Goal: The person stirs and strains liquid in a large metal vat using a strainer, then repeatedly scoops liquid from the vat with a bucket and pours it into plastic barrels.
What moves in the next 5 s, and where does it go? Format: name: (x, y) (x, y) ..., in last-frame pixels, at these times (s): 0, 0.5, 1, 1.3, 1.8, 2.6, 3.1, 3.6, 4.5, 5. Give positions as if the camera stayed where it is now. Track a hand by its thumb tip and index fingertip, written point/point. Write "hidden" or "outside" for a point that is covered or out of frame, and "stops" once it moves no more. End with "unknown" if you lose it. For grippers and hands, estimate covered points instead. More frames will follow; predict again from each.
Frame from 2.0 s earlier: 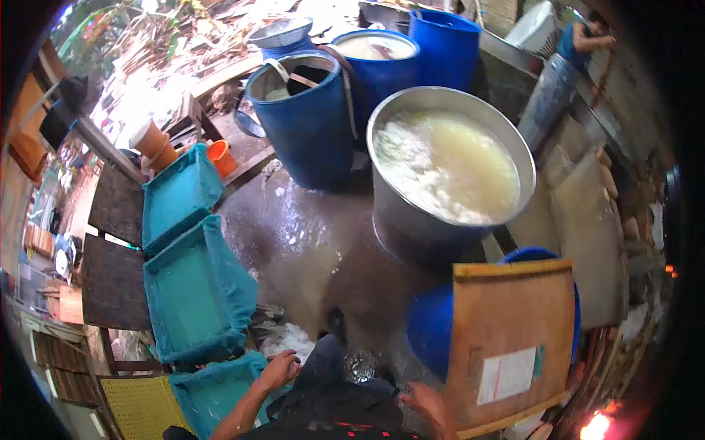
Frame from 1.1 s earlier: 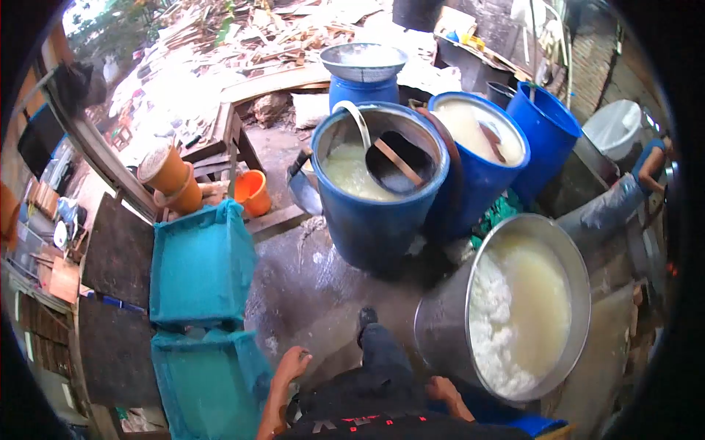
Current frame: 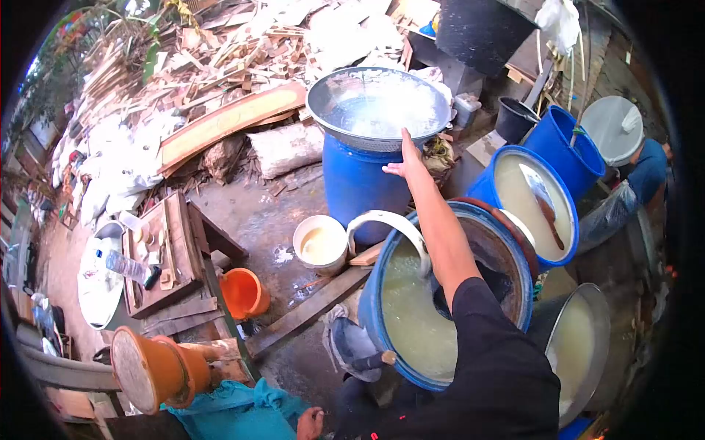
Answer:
round metal strainer: (379, 107) (392, 105) (501, 130) (553, 176) (555, 206) stops
metal ladle with black handle: (355, 348) (355, 348) (355, 348) (355, 348) (343, 315) (347, 263) (351, 265) (349, 264) (425, 86) (424, 108)
black bucket with wooden handle: (476, 282) (476, 282) (476, 282) (476, 282) (476, 282) (476, 282) (468, 274) (451, 277) stops
left hand: (322, 411)/(319, 407) (305, 410)/(302, 407) (307, 395)/(305, 389) (358, 373)/(356, 347) (350, 343)/(354, 322) (341, 275)/(355, 257) (334, 272)/(343, 253) (295, 212)/(298, 200) (245, 211)/(248, 208) (230, 212)/(232, 210)
right hand: (403, 125)/(407, 143) (417, 137)/(414, 134) (532, 179)/(524, 179) (565, 217)/(555, 216) (550, 266)/(545, 258) (473, 305)/(480, 279) (474, 292)/(478, 276) (357, 270)/(350, 250) (390, 113)/(420, 116) (394, 122)/(414, 130)

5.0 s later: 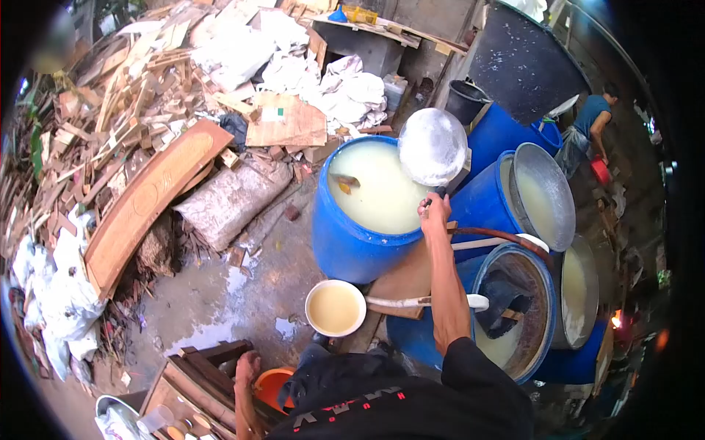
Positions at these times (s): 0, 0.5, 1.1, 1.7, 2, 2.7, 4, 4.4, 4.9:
metal ladle with black handle: (433, 148) (412, 149) (396, 152) (385, 161) (380, 166) (378, 188) (381, 170) (374, 171) (313, 126)
left hand: (258, 356)/(255, 350) (258, 361)/(254, 353) (251, 363)/(248, 358) (244, 366)/(241, 361) (241, 363)/(238, 358) (246, 370)/(243, 364) (243, 370)/(241, 366) (247, 378)/(244, 374) (226, 316)/(224, 309)
right hand: (430, 191)/(443, 188) (406, 182)/(408, 183) (385, 188)/(392, 189) (367, 195)/(373, 200) (358, 202)/(365, 204) (365, 213)/(364, 215) (354, 178)/(355, 180) (342, 175)/(351, 193) (294, 204)/(332, 181)

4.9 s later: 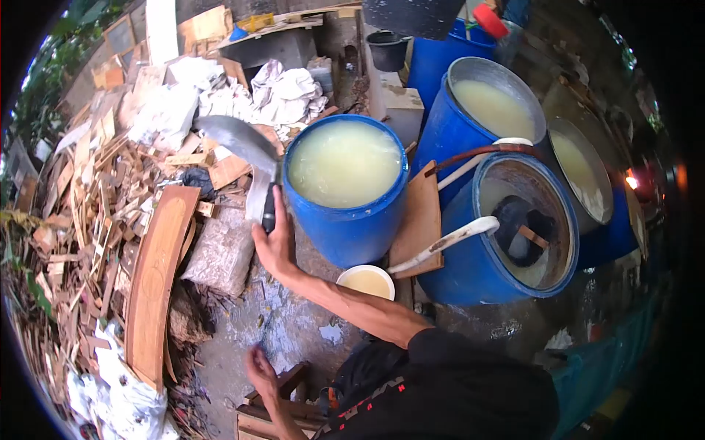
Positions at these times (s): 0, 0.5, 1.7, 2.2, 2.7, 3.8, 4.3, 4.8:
metal ladle with black handle: (242, 145) (261, 213) (316, 331) (265, 209) (262, 223) (256, 213) (259, 212) (265, 213)
black bucket with wooden handle: (523, 230) (523, 230) (537, 225) (476, 135) (327, 159) (345, 159) (373, 128) (500, 132)
left hand: (259, 349)/(256, 344) (314, 253)/(304, 244) (340, 311)/(348, 319) (308, 210)/(301, 226) (308, 202)/(304, 207) (305, 200)/(300, 205) (303, 197)/(299, 203) (300, 196)/(302, 210)
right hand: (260, 222)/(281, 184) (352, 284)/(346, 250) (539, 253)/(532, 250) (513, 159)/(511, 147) (346, 166)/(333, 171) (338, 170)/(341, 167) (369, 135)/(372, 129) (495, 143)/(495, 137)

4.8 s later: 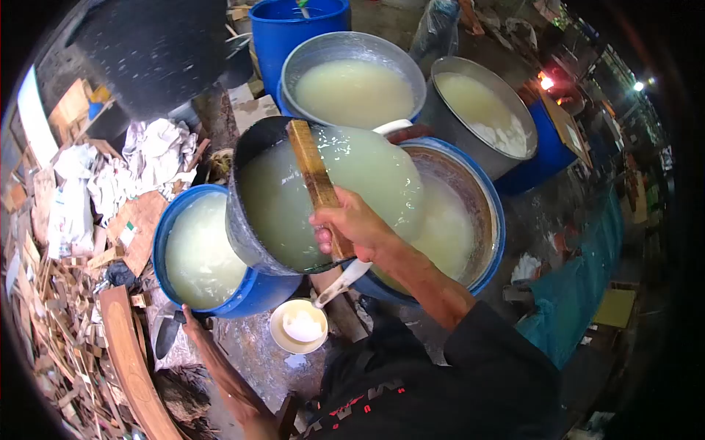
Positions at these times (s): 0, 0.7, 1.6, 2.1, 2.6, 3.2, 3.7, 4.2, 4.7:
black bucket with wooden handle: (314, 196) (395, 163) (169, 211) (218, 249) (198, 254) (188, 243) (323, 210) (362, 181) (408, 172)
right hand: (311, 216)/(314, 200) (433, 190)/(417, 180) (191, 255)/(196, 257) (230, 282)/(228, 274) (202, 260)/(205, 255) (181, 254)/(186, 245) (320, 220)/(321, 212) (405, 197)/(406, 207) (419, 196)/(414, 194)

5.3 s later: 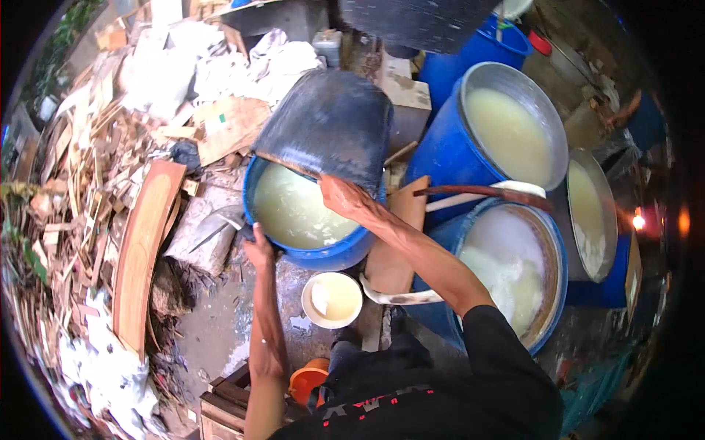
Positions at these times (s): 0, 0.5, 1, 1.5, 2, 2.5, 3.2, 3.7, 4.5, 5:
metal ladle with black handle: (216, 228) (215, 223) (216, 224) (219, 227) (214, 239) (215, 303) (351, 351) (406, 363) (424, 357) (470, 421)
black bucket with wooden handle: (326, 130) (338, 193) (304, 199) (329, 175) (453, 213) (479, 221) (612, 217) (628, 287) (619, 294) (501, 271)
left hand: (256, 219)/(256, 230) (259, 221)/(255, 229) (259, 219)/(259, 224) (259, 219)/(262, 228) (253, 221)/(262, 232) (276, 305)/(263, 310) (354, 350)/(364, 343) (425, 350)/(434, 341) (429, 344)/(422, 335) (488, 390)/(480, 381)
right hand: (327, 192)/(327, 179) (328, 227)/(328, 226) (301, 196)/(307, 206) (349, 172)/(346, 179) (524, 227)/(510, 224) (543, 252)/(540, 243) (624, 264)/(620, 246) (648, 309)/(640, 296) (638, 304)/(629, 300) (562, 298)/(557, 280)

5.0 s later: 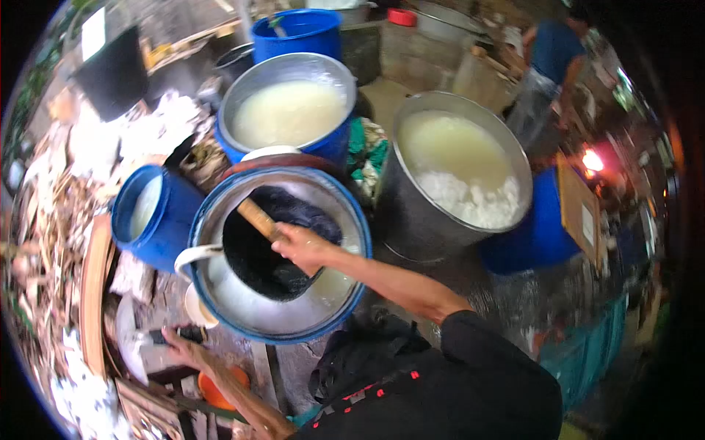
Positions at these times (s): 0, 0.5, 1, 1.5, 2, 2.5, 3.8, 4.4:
metal ladle with black handle: (132, 337) (298, 154) (517, 108) (502, 150) (485, 136) (450, 124) (453, 192) (521, 211)
black bucket with wooden handle: (281, 242) (256, 266) stops
left hand: (164, 327)/(176, 325) (374, 249)/(362, 227) (451, 216)/(443, 205) (399, 315)/(389, 318) (402, 341)/(401, 346) (413, 336)/(412, 339) (392, 297)/(383, 299) (419, 197)/(405, 195)
right hand: (274, 246)/(274, 228) (368, 237)/(375, 194) (513, 140)/(505, 140) (497, 162)/(497, 164) (478, 146)/(480, 147) (441, 132)/(443, 133) (484, 209)/(475, 210) (526, 252)/(516, 245)

